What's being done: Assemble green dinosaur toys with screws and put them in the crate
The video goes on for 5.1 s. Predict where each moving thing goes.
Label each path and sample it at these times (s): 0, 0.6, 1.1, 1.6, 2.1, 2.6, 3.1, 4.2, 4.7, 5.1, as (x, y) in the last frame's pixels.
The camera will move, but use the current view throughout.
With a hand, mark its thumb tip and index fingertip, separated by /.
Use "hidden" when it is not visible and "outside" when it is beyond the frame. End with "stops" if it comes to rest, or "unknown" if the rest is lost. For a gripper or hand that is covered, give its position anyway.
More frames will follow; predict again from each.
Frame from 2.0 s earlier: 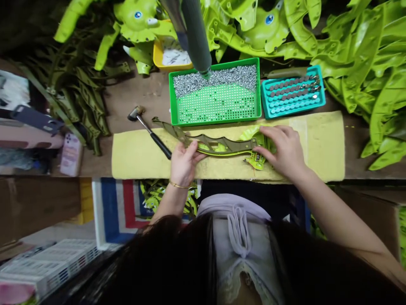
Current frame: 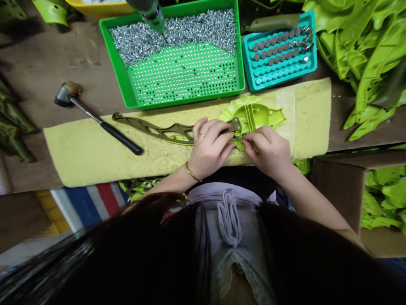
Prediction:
left hand: (233, 145)/(235, 137) (238, 149)/(240, 143) (244, 138)/(237, 142) (244, 139)/(237, 142) (246, 136)/(237, 140) (243, 137)/(237, 141) (246, 137)/(236, 141) (226, 139)/(235, 136) stops
right hand: (245, 141)/(244, 140) (248, 147)/(249, 144) stops

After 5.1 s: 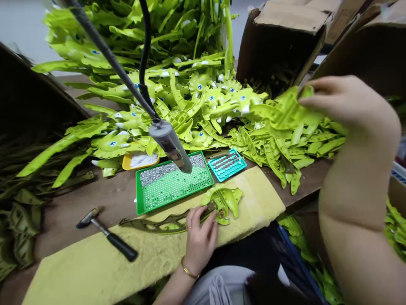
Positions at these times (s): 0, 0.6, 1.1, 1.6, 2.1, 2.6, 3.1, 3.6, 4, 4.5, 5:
long dark olive lattice blade: (166, 224) (166, 224) (166, 224) (166, 224) (166, 224) (164, 222) (160, 217) (150, 232) (140, 247) (168, 230) (170, 228)
green dinosaur head shell with blue eye: (285, 110) (278, 104) (225, 244) (211, 223) (217, 206) (217, 205) (224, 201) (211, 203) (236, 195) (222, 211) (228, 193)
left hand: (212, 221)/(218, 213) (238, 211)/(241, 206) (206, 243)/(207, 228) (197, 253)/(188, 232) (181, 243)/(174, 238) (180, 232)/(177, 231) (165, 233)/(158, 228) (192, 223)/(192, 208) (193, 224)/(197, 209) (181, 239)/(186, 230) (223, 200)/(216, 179)
right hand: (294, 98)/(298, 95) (285, 99)/(290, 93) (256, 270)/(243, 234) (231, 228)/(218, 206) (232, 212)/(221, 190) (232, 211)/(221, 190) (236, 183)/(244, 196) (232, 204)/(226, 194) (197, 220)/(196, 210) (284, 105)/(284, 105) (277, 73)/(273, 82)

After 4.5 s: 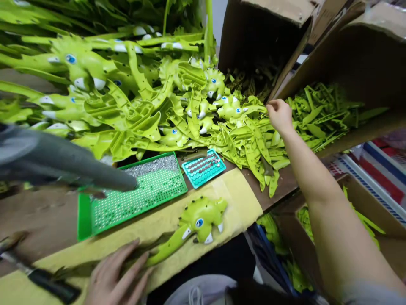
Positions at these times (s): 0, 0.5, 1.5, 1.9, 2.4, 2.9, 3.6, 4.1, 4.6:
long dark olive lattice blade: (130, 252) (130, 250) (130, 247) (138, 246) (146, 245) (149, 242) hidden hidden hidden
green dinosaur head shell with blue eye: (198, 222) (204, 205) (214, 215) (210, 209) (204, 201) (205, 203) (196, 213) (198, 215) (211, 221)
dark olive lattice blade with handle: hidden hidden (289, 172) (255, 150) (242, 138) (243, 141) (239, 146) (246, 152) (253, 154)
left hand: (144, 264)/(150, 254) (197, 211)/(189, 190) (222, 228)/(214, 201) (221, 219)/(215, 198) (214, 207)/(207, 191) (217, 207)/(208, 190) (214, 207)/(210, 187) (216, 215)/(214, 194) (231, 218)/(224, 190)
right hand: (267, 105)/(266, 104) (261, 68)/(256, 77) (229, 219)/(226, 202) (247, 181)/(246, 179) (272, 163)/(275, 159) (260, 152)/(265, 149) (214, 192)/(223, 185) (217, 200)/(225, 183) (210, 212)/(210, 207)

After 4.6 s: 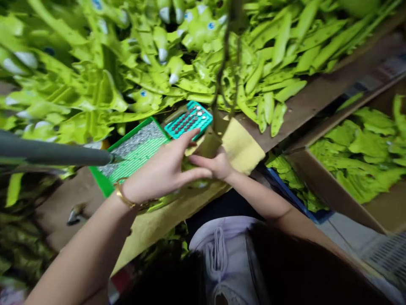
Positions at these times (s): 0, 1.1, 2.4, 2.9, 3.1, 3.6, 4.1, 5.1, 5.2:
long dark olive lattice blade: hidden (119, 215) (121, 219) (111, 217) (116, 218) (108, 209) (102, 220) (117, 219) (118, 219)
green dinosaur head shell with blue eye: (190, 174) (193, 193) (169, 182) (177, 192) (177, 193) (159, 193) (163, 201) (172, 204) (173, 204)
dark olive lattice blade with handle: (227, 80) (228, 112) (229, 110) (228, 128) (221, 128) (215, 147) (218, 143) (217, 130) (217, 129)
small green tail shell, hollow half: hidden (239, 137) (228, 122) (227, 134) (221, 133) (214, 150) (215, 152) hidden hidden
small green tail shell, smooth cover: hidden hidden hidden hidden hidden (350, 5) (253, 106) (213, 159) (214, 146)
left hand: (212, 167)/(203, 141) (223, 149)/(219, 142) (219, 157)/(213, 129) (218, 158)/(217, 147) (212, 158)/(211, 147) (202, 171)/(202, 160) (206, 176)/(207, 166) unknown
right hand: (189, 165)/(194, 161) (243, 135)/(245, 120) (213, 143)/(218, 140) (291, 83)/(313, 78) (270, 73)/(281, 71) (328, 34)/(321, 22) (244, 106)/(245, 109) (211, 172)/(208, 156) (215, 156)/(218, 147)

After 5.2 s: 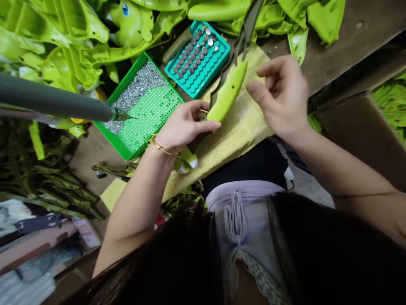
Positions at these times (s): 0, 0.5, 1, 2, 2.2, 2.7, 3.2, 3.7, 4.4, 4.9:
grey electric screwdriver: (48, 100) (48, 100) (48, 100) (48, 100) (48, 100) (48, 100) (48, 100) (8, 68) (48, 72) (142, 108)
long dark olive lattice blade: (121, 170) hidden hidden hidden hidden (119, 174) (117, 175) (100, 184) stops
green dinosaur head shell with blue eye: (182, 160) (188, 155) (193, 150) (176, 163) (176, 166) (178, 166) (156, 164) (131, 177) stops
dark olive lattice blade with handle: (232, 64) (229, 58) (227, 44) (220, 44) (219, 64) (233, 78) (231, 90) (192, 130) stops
small green tail shell, smooth cover: (227, 93) (224, 90) (223, 78) (210, 85) (210, 106) (220, 125) (229, 111) (198, 137) stops
left hand: (226, 128)/(219, 115) (232, 118)/(224, 108) (237, 105)/(226, 107) (222, 121)/(218, 119) (218, 125)/(212, 126) (237, 107)/(222, 105) (234, 121)/(219, 108) (186, 161)/(190, 143) (178, 159)/(178, 144) (180, 157)/(180, 143)
right hand: (232, 98)/(234, 89) (224, 100)/(234, 117) (214, 113)/(227, 124) (218, 124)/(225, 132) (241, 77)/(248, 103) (233, 83)/(241, 107) (227, 98)/(241, 112) (4, 124)/(7, 102) (55, 124)/(52, 108) (127, 119)/(105, 95)

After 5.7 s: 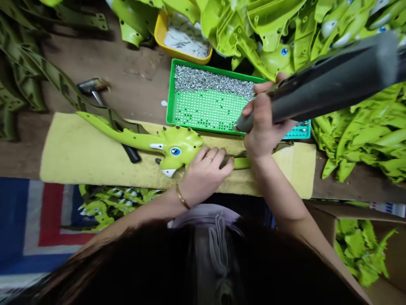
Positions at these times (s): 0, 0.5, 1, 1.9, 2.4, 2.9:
grey electric screwdriver: (320, 86) (298, 98) (331, 131) (305, 205) (341, 98) (309, 82)
left hand: (226, 167)/(231, 159) (222, 167)/(220, 159) (223, 167)/(220, 161) (222, 166)/(220, 160) (219, 163)/(222, 158) (218, 165)/(226, 158)
right hand: (264, 91)/(281, 59) (240, 107)/(258, 81) (297, 141)/(313, 114) (245, 192)/(261, 166) (296, 92)/(317, 73) (246, 93)/(260, 80)

